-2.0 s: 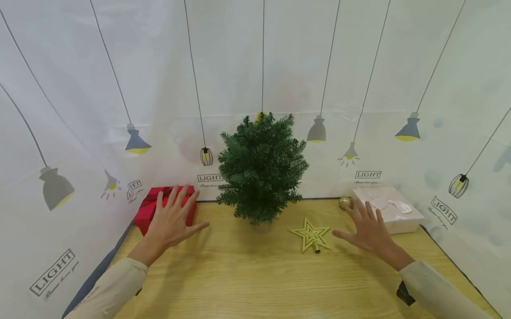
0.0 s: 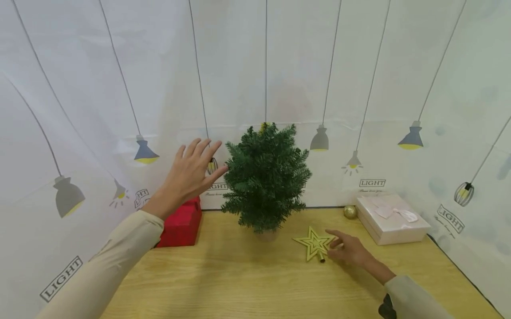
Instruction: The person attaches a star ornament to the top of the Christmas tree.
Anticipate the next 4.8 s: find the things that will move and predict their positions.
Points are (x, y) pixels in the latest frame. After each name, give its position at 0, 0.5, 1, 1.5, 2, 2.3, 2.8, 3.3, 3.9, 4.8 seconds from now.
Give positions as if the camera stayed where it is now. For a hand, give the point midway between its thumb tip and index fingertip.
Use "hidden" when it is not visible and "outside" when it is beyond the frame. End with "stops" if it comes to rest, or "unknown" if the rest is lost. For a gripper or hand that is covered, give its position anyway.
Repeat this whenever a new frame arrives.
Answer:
gold star ornament: (314, 243) (316, 242) (317, 241) (320, 240) (324, 228) (329, 215) (341, 185) (334, 166) (330, 144) (313, 116)
left hand: (227, 155) (235, 146) (246, 139) (252, 135) stops
right hand: (324, 238) (324, 239) (325, 239) (326, 236) (330, 223) (335, 211) (348, 186) (341, 165) (338, 144) (322, 116)

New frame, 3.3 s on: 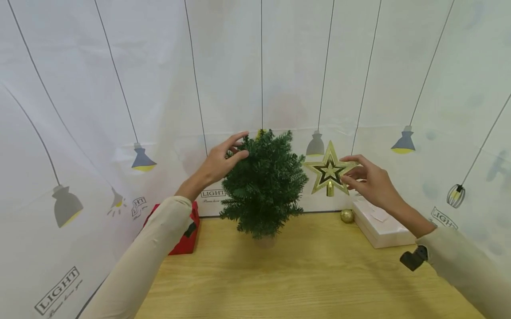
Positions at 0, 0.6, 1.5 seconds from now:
gold star ornament: (330, 170) (326, 149) (309, 121)
right hand: (337, 170) (333, 149) (318, 122)

